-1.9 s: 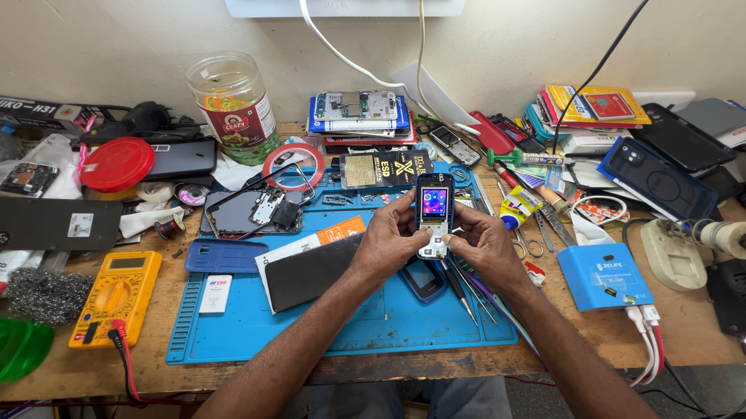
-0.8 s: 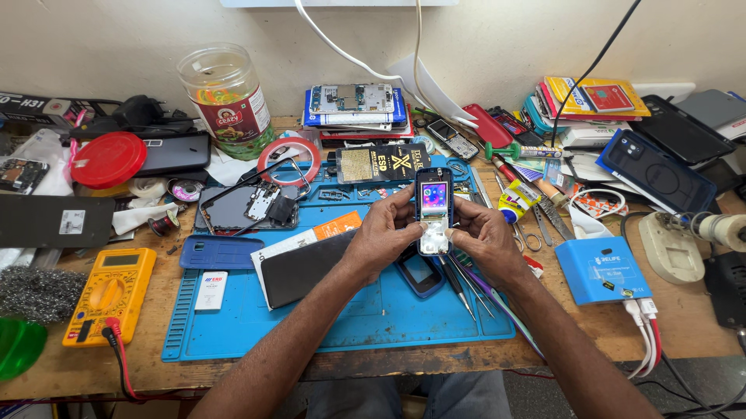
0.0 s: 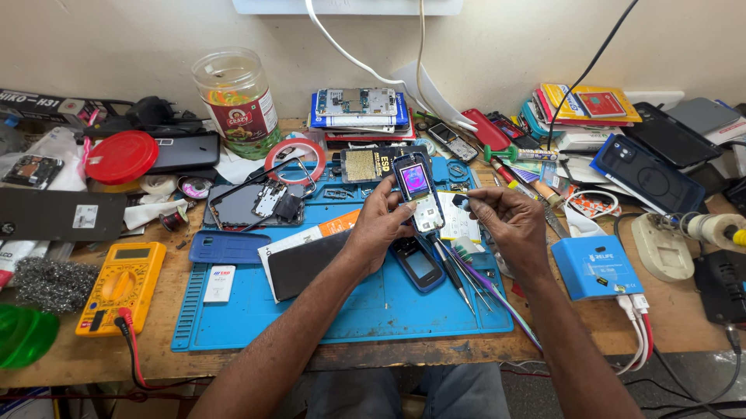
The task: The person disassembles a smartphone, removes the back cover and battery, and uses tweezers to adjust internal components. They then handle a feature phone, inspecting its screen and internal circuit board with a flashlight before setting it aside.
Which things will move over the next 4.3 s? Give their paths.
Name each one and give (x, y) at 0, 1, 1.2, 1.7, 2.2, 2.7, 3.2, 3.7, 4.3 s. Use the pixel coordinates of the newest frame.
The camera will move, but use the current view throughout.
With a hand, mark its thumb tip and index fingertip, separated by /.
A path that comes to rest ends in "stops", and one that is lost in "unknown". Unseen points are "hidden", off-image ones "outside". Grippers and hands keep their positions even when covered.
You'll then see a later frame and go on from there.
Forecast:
opened feature phone with lit screen: (418, 194) (428, 199) (429, 198) (437, 194) (428, 191) (421, 186) (416, 189) (439, 201) (442, 208)
white keypad dome sheet: (428, 214) (426, 218) (427, 218) (435, 211) (460, 187) (465, 207) stops
long metal tweezers: hidden hidden hidden hidden hidden hidden hidden (550, 178) (546, 235)
left hand: (413, 202)/(407, 173) (422, 202)/(410, 178) (423, 201)/(413, 178) (428, 196)/(427, 173) (427, 207)/(418, 170) (415, 201)/(411, 165) (409, 192)/(407, 171) (436, 220)/(426, 178) (438, 224)/(429, 185)
right hand: (470, 205)/(468, 193) (451, 234)/(438, 224) (456, 234)/(440, 222) (453, 227)/(453, 215) (483, 185)/(476, 185) (503, 194)/(500, 187) (518, 235)/(513, 217) (545, 215)/(546, 176) (496, 222)/(492, 206)

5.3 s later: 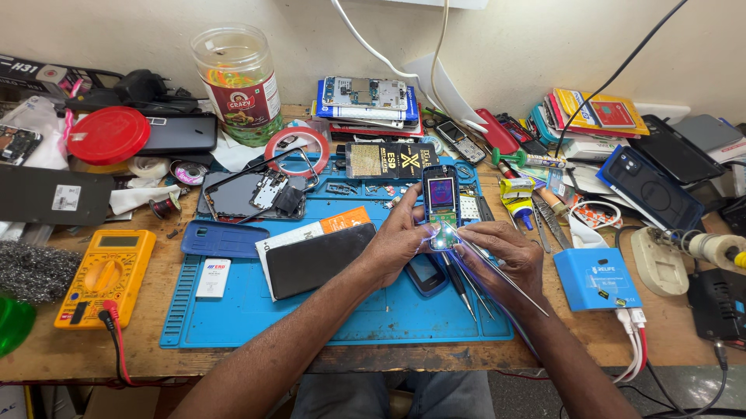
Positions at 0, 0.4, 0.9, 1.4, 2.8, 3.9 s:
left hand: (437, 225)/(423, 184) (437, 225)/(426, 182) (439, 224)/(428, 182) (438, 224)/(432, 183) (436, 225)/(432, 185) (439, 228)/(441, 197)

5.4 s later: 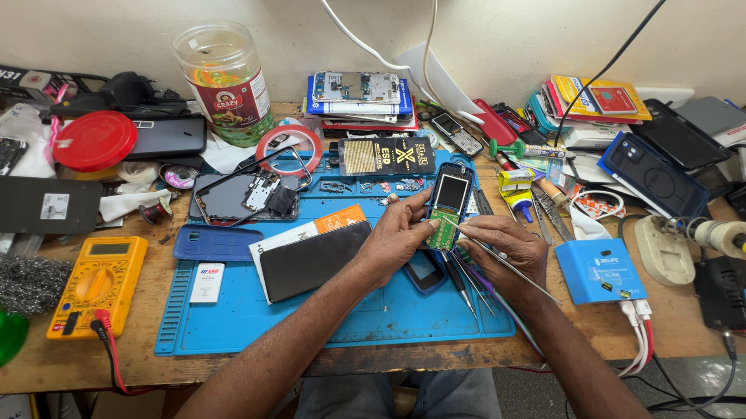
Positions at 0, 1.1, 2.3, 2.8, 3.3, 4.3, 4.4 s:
long metal tweezers: (504, 262) (501, 268) (501, 274) (500, 276) (501, 278) (496, 281) (496, 281)

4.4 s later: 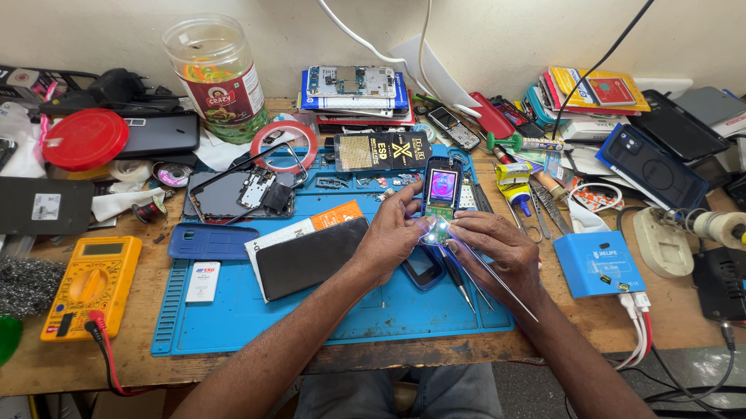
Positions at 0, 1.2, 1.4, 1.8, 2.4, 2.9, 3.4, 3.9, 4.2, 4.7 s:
opened feature phone with lit screen: (441, 200) (441, 200) (440, 198) (438, 192) (482, 204) (490, 192) (497, 189) stops
long metal tweezers: (494, 277) (495, 276) (497, 274) (560, 200) hidden hidden hidden hidden hidden hidden
black smartphone: (312, 258) (312, 258) (312, 258) (312, 258) (312, 258) (334, 245) (303, 191) (313, 195) (256, 201) (219, 279)
white and orange packet: (302, 228) (302, 228) (302, 228) (302, 228) (302, 228) (302, 228) (299, 215) (348, 202) (397, 186) (347, 285)
left hand: (434, 219)/(431, 181) (435, 221)/(427, 181) (433, 217)/(426, 179) (429, 207)/(424, 172) (469, 212)/(468, 185) (331, 282)/(326, 220) (313, 226)/(300, 160) (309, 200)/(333, 179) (265, 208)/(272, 177) (169, 261)/(194, 243)
right hand: (451, 244)/(449, 227) (450, 243)/(449, 228) (455, 240)/(456, 225) (534, 206)/(528, 210) (492, 215)/(495, 206) (495, 202)/(503, 187) (463, 258)/(463, 246) (429, 251)/(438, 210) (419, 216)/(421, 171) (443, 242)/(445, 214)

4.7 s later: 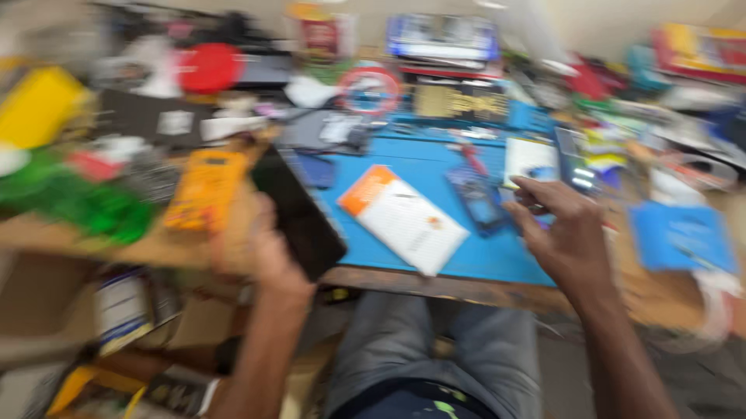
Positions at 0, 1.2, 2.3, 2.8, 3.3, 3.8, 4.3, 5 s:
black smartphone: (298, 213) (427, 127) (451, 148) (434, 136) (438, 174) (445, 184) stops
small thin prying blade: hidden hidden hidden hidden (530, 152) (491, 127) (482, 129) (482, 133)
left hand: (259, 192)/(279, 181) (367, 80)/(418, 55) (412, 88)/(470, 77) (390, 73)/(446, 58) (404, 108)/(469, 113) (414, 124)/(479, 135) stops
right hand: (509, 211)/(516, 183) (541, 228)/(539, 208) (556, 192)/(534, 176) (556, 186)/(548, 172) (529, 165)/(533, 147) (494, 129)/(495, 113) (487, 135)/(485, 120) (489, 138)/(487, 128)

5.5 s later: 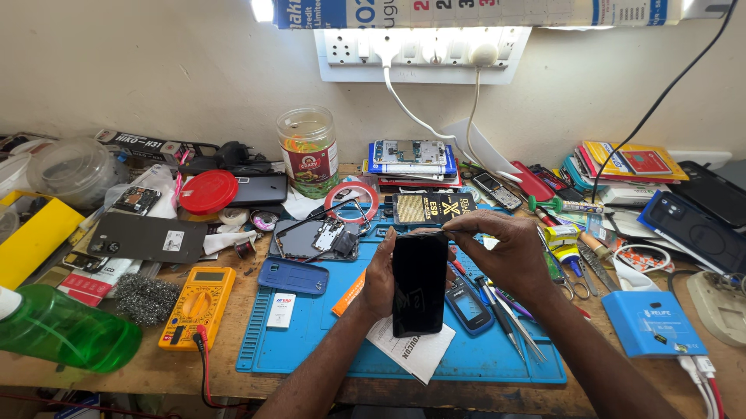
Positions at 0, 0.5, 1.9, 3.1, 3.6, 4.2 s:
left hand: (387, 230)/(443, 237) (389, 229)/(445, 239) (393, 235)/(445, 239) (400, 237)/(453, 247) (402, 235)/(456, 246) (402, 235)/(459, 255)
right hand: (453, 237)/(449, 226) (450, 238)/(446, 226) (453, 244)/(447, 231) (445, 249)/(434, 236) (450, 247)/(447, 235) (446, 249)/(442, 238)

